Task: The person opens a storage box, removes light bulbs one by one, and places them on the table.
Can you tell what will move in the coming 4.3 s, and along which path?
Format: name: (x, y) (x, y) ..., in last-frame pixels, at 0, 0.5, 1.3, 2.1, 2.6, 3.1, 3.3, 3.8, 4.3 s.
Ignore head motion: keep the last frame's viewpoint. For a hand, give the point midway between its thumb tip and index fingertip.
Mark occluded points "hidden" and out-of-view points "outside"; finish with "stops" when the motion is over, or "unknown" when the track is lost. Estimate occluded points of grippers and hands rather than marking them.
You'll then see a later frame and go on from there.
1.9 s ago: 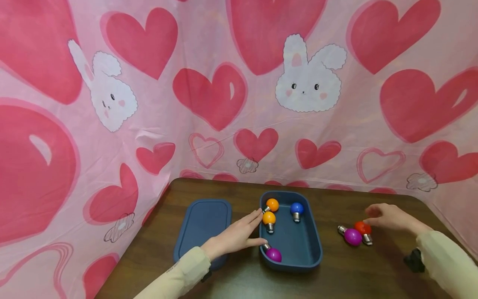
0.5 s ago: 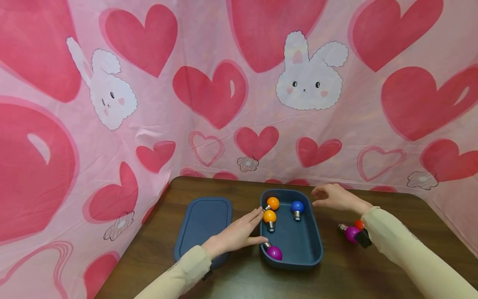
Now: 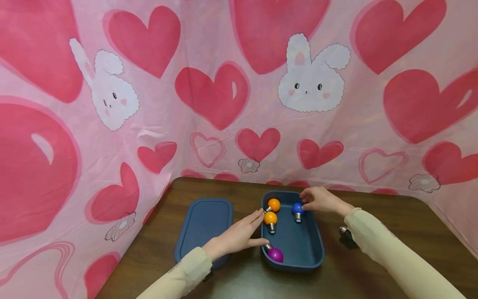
blue light bulb: (297, 211) (296, 211) (292, 212) (285, 220) (285, 220) (292, 216) (297, 216) (306, 209) (321, 206)
right hand: (301, 205) (299, 212) (295, 215) (285, 222) (284, 222) (290, 217) (295, 216) (305, 210) (321, 207)

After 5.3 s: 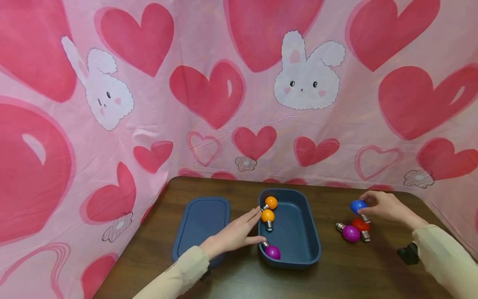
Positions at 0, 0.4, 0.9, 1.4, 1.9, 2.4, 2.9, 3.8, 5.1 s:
blue light bulb: (359, 209) (368, 214) (376, 220) (377, 224) (376, 228) stops
right hand: (363, 210) (373, 213) (381, 218) (381, 224) (380, 228) (380, 229) unknown

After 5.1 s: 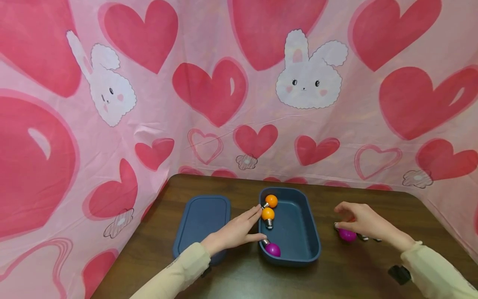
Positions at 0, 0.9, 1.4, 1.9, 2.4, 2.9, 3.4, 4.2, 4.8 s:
purple light bulb: (272, 248) (272, 248) (272, 248) (271, 248) (273, 246) (284, 238) (305, 228) (336, 237) (346, 250)
right hand: (337, 223) (288, 242) (274, 250) (272, 255) (275, 253) (286, 243) (308, 233) (341, 242) (353, 254)

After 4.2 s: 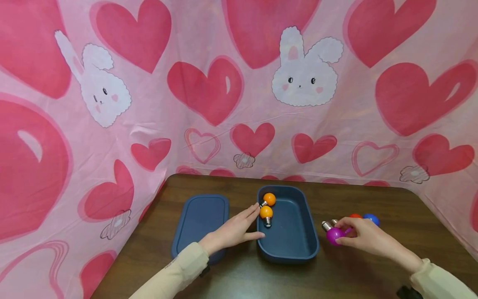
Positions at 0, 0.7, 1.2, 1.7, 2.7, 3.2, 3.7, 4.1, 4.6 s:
purple light bulb: (334, 234) (344, 247) (346, 248) (346, 248) stops
right hand: (339, 239) (351, 251) (352, 251) (353, 251) (355, 249) (356, 236) (336, 224) (315, 216) (295, 211)

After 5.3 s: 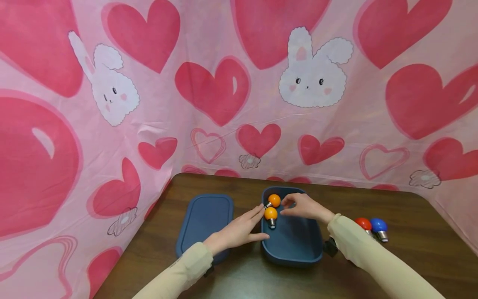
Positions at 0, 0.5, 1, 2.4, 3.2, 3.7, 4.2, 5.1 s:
orange light bulb: (271, 217) (271, 217) (271, 216) (293, 214) (327, 216) (350, 223) (368, 236) (373, 250)
right hand: (282, 212) (275, 214) (273, 218) (294, 215) (330, 217) (353, 224) (372, 236) (377, 250)

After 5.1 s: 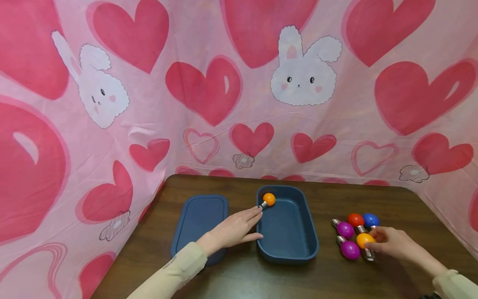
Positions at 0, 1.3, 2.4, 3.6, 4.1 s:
right hand: (370, 244) (368, 247) (367, 218) (294, 196) (279, 197)

